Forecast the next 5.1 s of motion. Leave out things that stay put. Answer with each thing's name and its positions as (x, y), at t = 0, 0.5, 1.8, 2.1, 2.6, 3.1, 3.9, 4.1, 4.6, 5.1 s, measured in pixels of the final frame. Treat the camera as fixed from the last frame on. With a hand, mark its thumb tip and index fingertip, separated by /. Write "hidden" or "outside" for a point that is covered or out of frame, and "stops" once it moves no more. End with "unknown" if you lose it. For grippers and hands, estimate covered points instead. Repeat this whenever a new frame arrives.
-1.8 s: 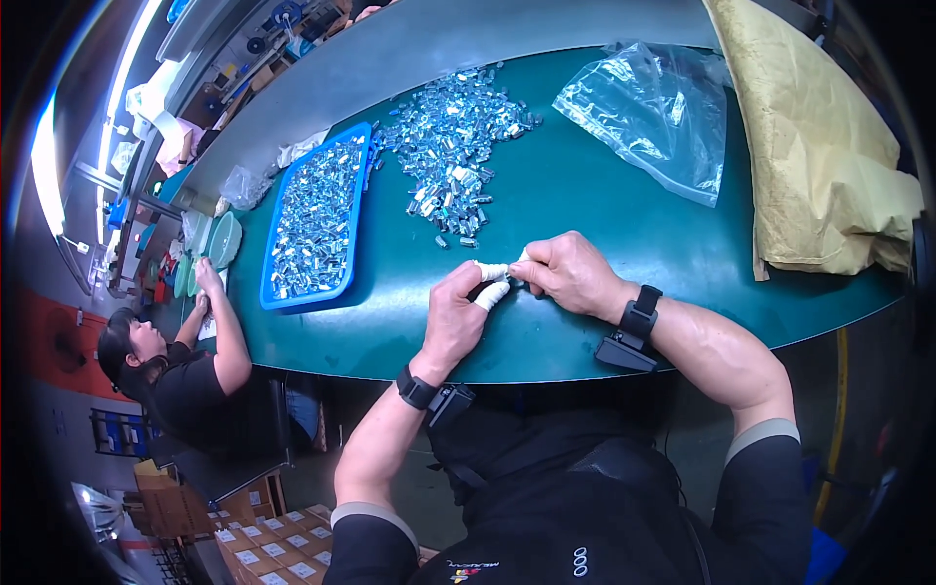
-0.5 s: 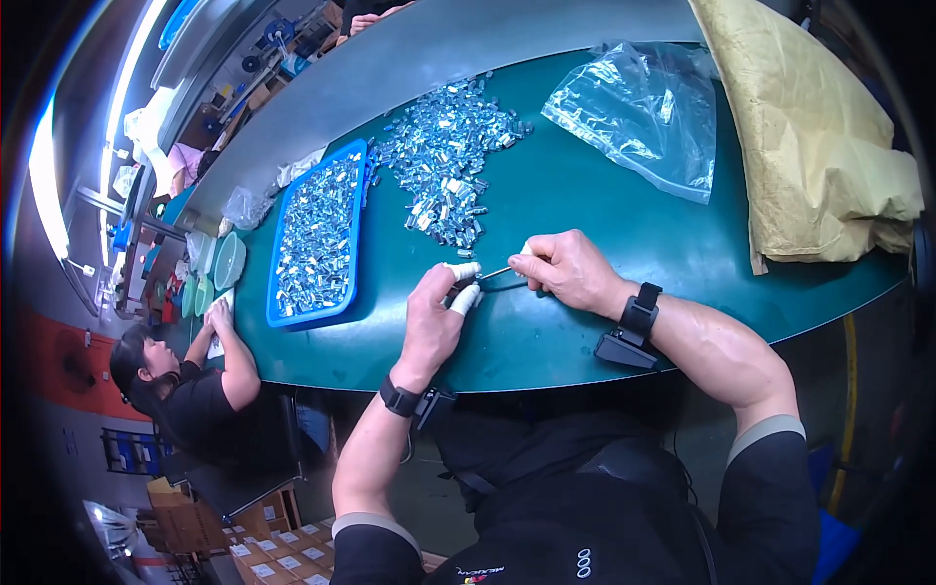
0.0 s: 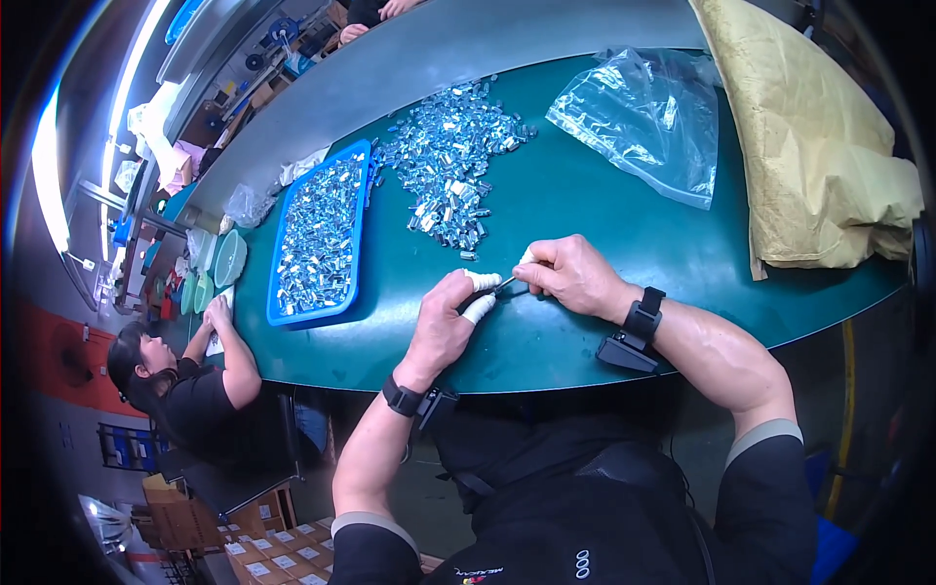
thin metal rod tool: (506, 282) (508, 282) (517, 267) (522, 261) (513, 266) (480, 235) (480, 251) (483, 254) hidden hidden
small shiny metal sleeve: hidden hidden hidden hidden (418, 227) (459, 242) (469, 257) (472, 261) stops
left hand: (492, 301)/(494, 280) (500, 296)/(500, 279) (393, 259)/(387, 247) (389, 237)/(380, 217) (418, 237)/(410, 227) (450, 251)/(448, 237) (464, 270)/(466, 252) (467, 274)/(468, 257) stops
right hand: (518, 269)/(528, 281) (517, 276)/(525, 283) (534, 247)/(548, 277) (537, 243)/(549, 273) (530, 250)/(541, 277) (499, 224)/(508, 248) (491, 245)/(497, 251) (492, 245)/(504, 257) (481, 246)/(499, 263) (479, 253)/(498, 263)

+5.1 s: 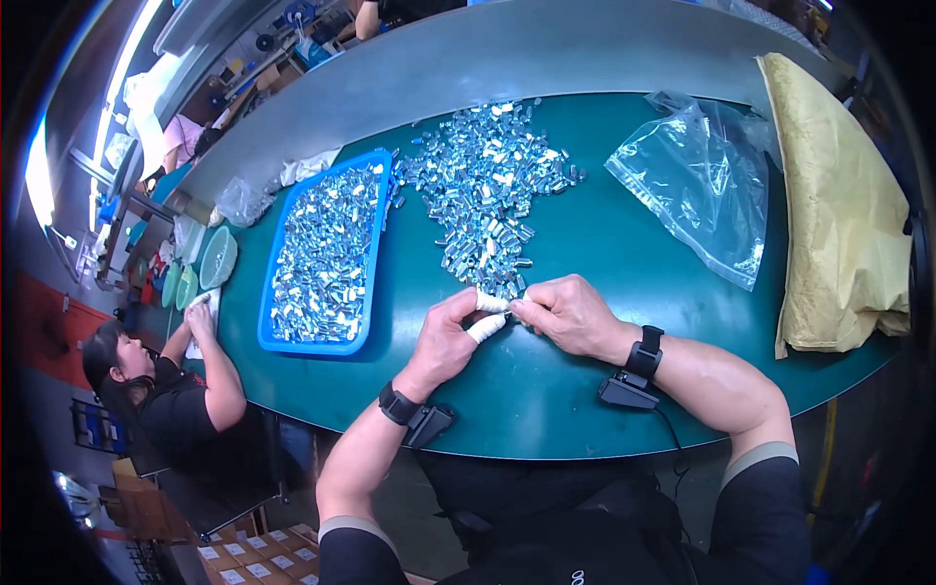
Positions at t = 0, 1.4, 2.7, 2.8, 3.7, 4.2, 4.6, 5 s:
thin metal rod tool: hidden (495, 300) (499, 308) (500, 310) (500, 319) (493, 315) (495, 295) (491, 310)
small shiny metal sleeve: hidden (447, 317) (481, 312) (482, 314) (478, 316) (476, 317) hidden hidden
left hand: (502, 322)/(503, 307) (445, 323)/(439, 310) (472, 323)/(469, 309) (472, 323)/(468, 308) unknown
right hand: (514, 304)/(530, 316) (515, 285)/(530, 313) (513, 302)/(524, 322) (512, 303)/(525, 325) (507, 319)/(524, 329) (506, 303)/(520, 320) (512, 290)/(521, 308) (508, 299)/(520, 316)

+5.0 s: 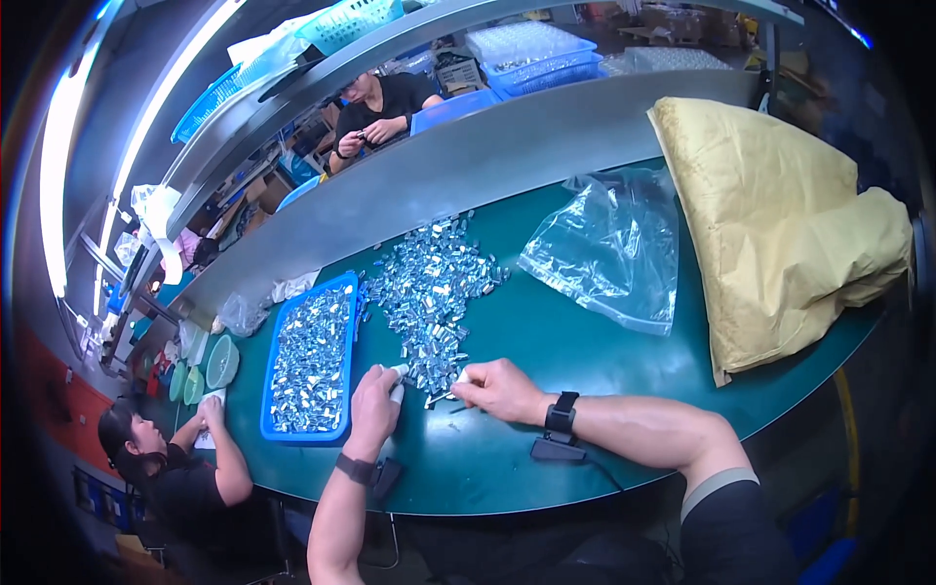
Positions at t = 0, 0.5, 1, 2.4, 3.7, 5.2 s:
thin metal rod tool: (440, 396) (446, 392) (454, 382) (451, 376) (454, 410) (438, 401)
left hand: (398, 389)/(400, 373) (430, 396)/(421, 387) (440, 397)/(436, 386) (351, 381)/(344, 364) (449, 424)/(444, 413) (417, 406)/(411, 392)
right hand: (452, 386)/(467, 399) (456, 378)/(466, 394) (464, 375)/(468, 384) (466, 363)/(476, 386) (460, 399)/(475, 409) (451, 387)/(467, 404)

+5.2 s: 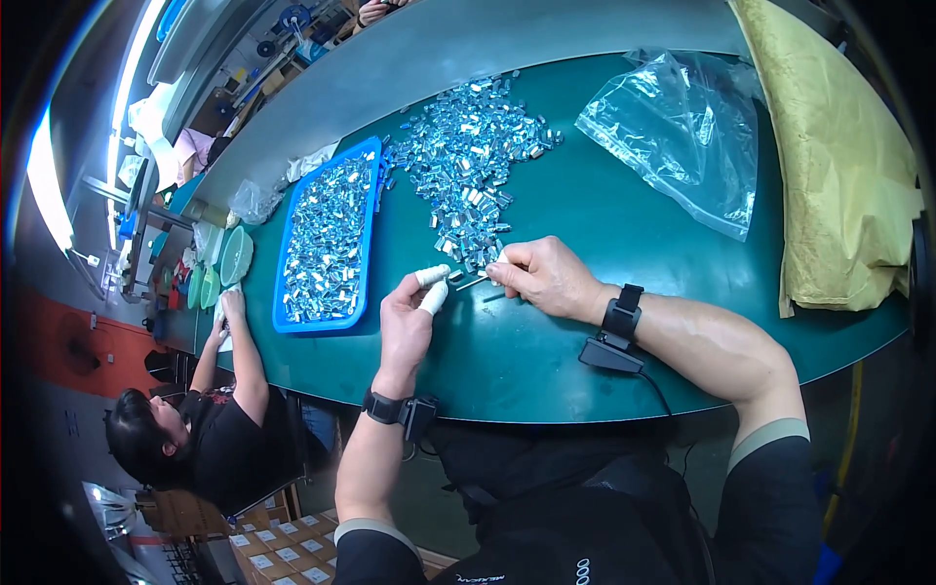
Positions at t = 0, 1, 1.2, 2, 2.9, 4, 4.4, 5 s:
small shiny metal sleeve: (453, 275) (479, 295) (483, 297) hidden hidden hidden hidden hidden
small shiny metal sleeve: hidden hidden hidden (453, 278) (487, 299) hidden hidden hidden
left hand: (447, 288)/(442, 271) (479, 304)/(478, 290) (480, 304)/(479, 293) (449, 288)/(445, 274) (482, 308)/(480, 294) (438, 254)/(437, 232) (444, 282)/(440, 269) (447, 282)/(442, 271)
right hand: (490, 267)/(507, 288) (486, 285)/(510, 302) (487, 285)/(512, 303) (494, 263)/(509, 280) (490, 286)/(513, 300) (493, 249)/(513, 283) (487, 261)/(507, 287) (495, 263)/(510, 288)

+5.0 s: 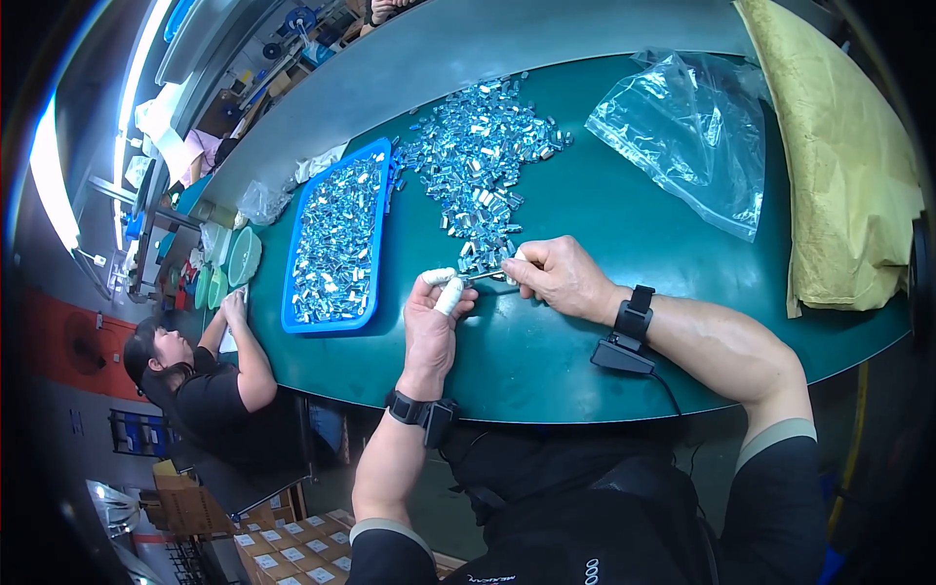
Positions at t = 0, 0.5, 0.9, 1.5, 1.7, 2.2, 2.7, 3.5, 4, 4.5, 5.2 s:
thin metal rod tool: (484, 275) (492, 283) (490, 277) (486, 267) (485, 253) (486, 276) (491, 295) (499, 294) (495, 280) (491, 263) (485, 284)
small shiny metal sleeve: (462, 278) (482, 287) (490, 290) hidden hidden hidden hidden hidden hidden hidden hidden
small shiny metal sleeve: hidden hidden hidden hidden hidden (469, 280) (482, 300) (492, 300) (496, 303) hidden hidden
left hand: (458, 282)/(452, 271) (481, 294)/(481, 281) (486, 293)/(487, 284) (404, 259)/(395, 242) (462, 264)/(456, 246) (468, 290)/(462, 272) (479, 309)/(476, 294) (492, 310)/(489, 297) (493, 312)/(491, 298) (368, 265)/(358, 254) (469, 303)/(465, 283)
right hand: (506, 263)/(520, 288) (501, 275)/(520, 293) (495, 281)/(520, 302) (502, 251)/(519, 285) (506, 247)/(521, 276) (504, 266)/(522, 281) (503, 286)/(517, 296) (500, 291)/(520, 299) (499, 292)/(526, 309) (509, 246)/(525, 280) (506, 280)/(519, 283)

